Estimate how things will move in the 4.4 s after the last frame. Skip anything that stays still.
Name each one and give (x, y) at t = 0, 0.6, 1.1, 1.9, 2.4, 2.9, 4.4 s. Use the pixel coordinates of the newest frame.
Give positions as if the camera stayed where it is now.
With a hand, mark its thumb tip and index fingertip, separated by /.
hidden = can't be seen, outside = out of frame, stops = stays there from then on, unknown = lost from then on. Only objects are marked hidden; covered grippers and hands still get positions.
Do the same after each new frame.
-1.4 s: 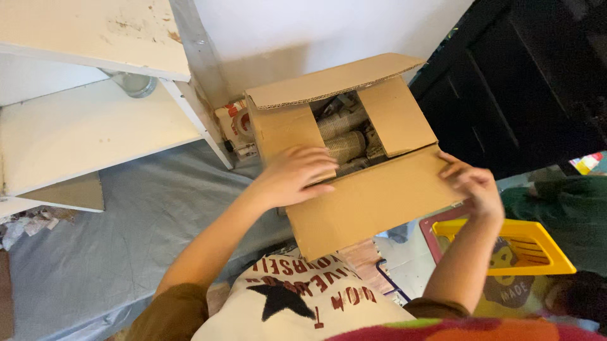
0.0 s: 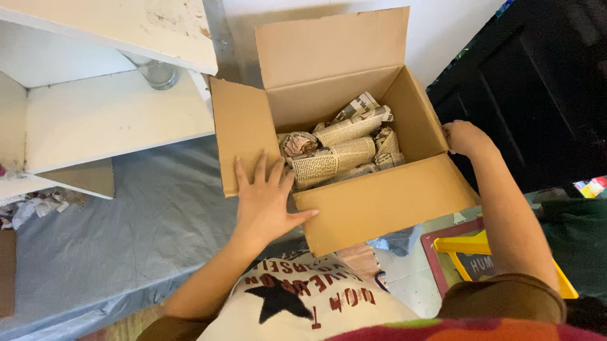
newspaper wrapping sheet: (332, 161) (322, 160) (308, 164) (352, 151) (50, 248) (83, 222) (122, 218)
left hand: (314, 213)/(289, 170) (317, 217)/(305, 188) (317, 216)/(306, 190) (324, 241)/(333, 220) (230, 199)/(258, 194) (203, 189)/(228, 183) (180, 196)/(200, 180)
right hand: (447, 142)/(440, 133) (346, 161)/(326, 134) (335, 177)/(309, 147) (414, 170)/(429, 115) (239, 203)/(232, 175) (245, 254)/(236, 197) (286, 207)/(290, 202)

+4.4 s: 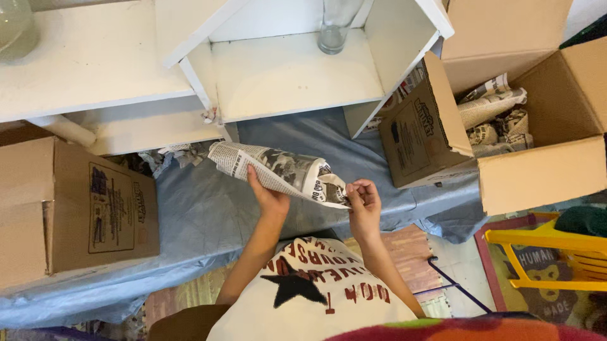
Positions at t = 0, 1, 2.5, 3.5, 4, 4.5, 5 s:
newspaper wrapping sheet: (280, 174) (270, 175) (310, 181) (300, 172) (273, 152) (296, 173) (308, 166)
left hand: (249, 169)/(263, 156) (221, 172)/(238, 155) (302, 171)/(290, 157) (297, 206)/(274, 177) (289, 171)/(275, 160) (272, 160)/(293, 155) (279, 159)/(302, 157)
right hand: (349, 189)/(354, 184) (366, 172)/(372, 172) (314, 175)/(316, 169) (325, 172)/(311, 165) (301, 197)/(292, 193) (316, 183)/(315, 169) (300, 205)/(317, 172)

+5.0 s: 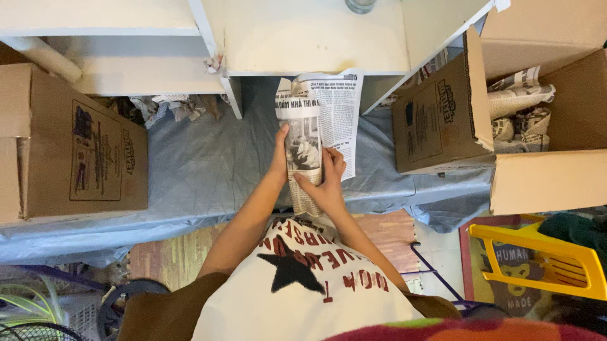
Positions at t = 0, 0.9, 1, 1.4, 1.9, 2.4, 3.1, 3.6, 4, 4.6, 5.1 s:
newspaper wrapping sheet: (311, 137) (319, 124) (328, 120) (328, 120) (329, 131) (329, 154) (325, 156) (323, 143) (339, 165) (344, 164) (364, 144)
left hand: (283, 127)/(306, 128) (295, 141)/(311, 139) (283, 139)/(309, 140) (270, 142)/(304, 140) (293, 145)/(311, 146) (299, 141)/(296, 139) (273, 149)/(257, 146) (278, 155)/(262, 146) (284, 174)/(268, 143) (284, 178)/(272, 145) (289, 157)/(293, 151)
right hand: (298, 177)/(321, 146) (314, 169)/(327, 137) (318, 162)/(323, 139) (324, 157)/(320, 147) (300, 177)/(323, 143) (302, 164)/(317, 152) (293, 161)/(296, 156) (284, 154)/(284, 147) (311, 139)/(316, 124) (329, 120)/(329, 115) (316, 142)/(314, 138)

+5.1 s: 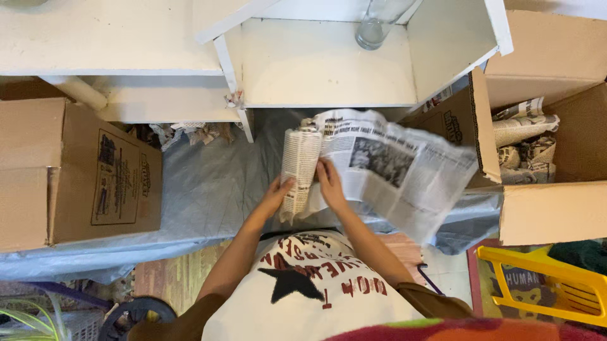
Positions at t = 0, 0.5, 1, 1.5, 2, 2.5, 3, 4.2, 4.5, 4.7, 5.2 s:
newspaper wrapping sheet: (365, 166) (360, 154) (362, 146) (356, 146) (352, 141) (347, 136) (340, 133) (307, 150) (303, 148) (302, 149) (307, 147)
tall clear drinking glass: hidden hidden (317, 160) (306, 168) (304, 166) (313, 156) (316, 149) (274, 17) (262, 18) (261, 20) (254, 15)
left hand: (292, 178)/(295, 172) (300, 176)/(299, 164) (291, 166)/(290, 161) (278, 155)/(278, 154) (284, 165)/(270, 159) (287, 174)/(282, 165) (269, 178)/(267, 170) (246, 187)/(248, 184) (244, 186)/(247, 184) (242, 186)/(245, 183) (246, 178)/(249, 176)
right hand: (319, 163)/(316, 160) (304, 179)/(323, 159) (297, 180)/(323, 157) (293, 188)/(317, 152) (298, 184)/(313, 160) (313, 152)/(315, 146) (317, 143)/(314, 142) outside outside outside (245, 27)/outside

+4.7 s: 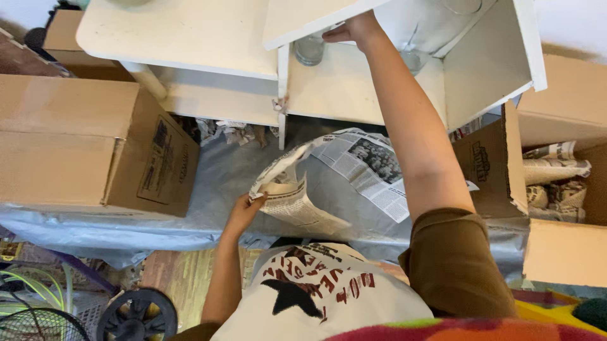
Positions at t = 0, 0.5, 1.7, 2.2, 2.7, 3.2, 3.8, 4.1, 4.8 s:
newspaper wrapping sheet: (327, 170) (332, 169) (293, 197) (359, 212) (341, 213) (360, 213) (350, 191) (355, 205) (345, 204)
left hand: (264, 197)/(266, 195) (268, 190)/(271, 189) (222, 174)/(234, 184) (278, 216)/(264, 192) (244, 192)/(216, 181) (283, 201)/(276, 180) (308, 198)/(300, 170) (301, 192)/(297, 181) (306, 183)/(304, 191)
right hand: outside/(324, 3) (294, 52)/(320, 19) (333, 206)/(346, 185) (418, 209)/(446, 213) (446, 243)/(455, 257) (391, 226)/(386, 214) (324, 185)/(322, 174) (310, 205)/(320, 184) (309, 204)/(312, 185)

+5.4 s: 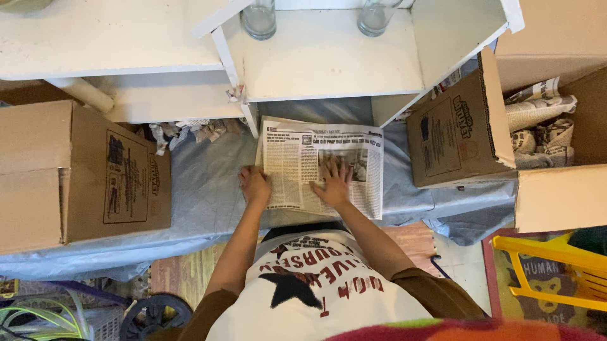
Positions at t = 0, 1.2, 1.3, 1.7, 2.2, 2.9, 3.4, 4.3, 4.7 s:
newspaper wrapping sheet: (321, 167) (303, 183) (306, 183) (322, 183) (324, 176) (322, 176) (320, 173) (304, 184) (304, 165)
left hand: (269, 173)/(258, 167) (269, 176)/(280, 169) (291, 171)/(298, 182) (293, 184)/(294, 188) (293, 193)/(282, 199) (291, 193)/(279, 183) (309, 217)/(307, 219) (312, 181)/(313, 178) (277, 163)/(290, 163)
right hand: (307, 182)/(320, 159) (314, 229)/(300, 222) (320, 227)/(306, 220) (356, 201)/(356, 198) (359, 172)/(376, 162) (352, 180)/(358, 160) (326, 201)/(314, 188) (322, 211)/(310, 208) (325, 170)/(322, 173)

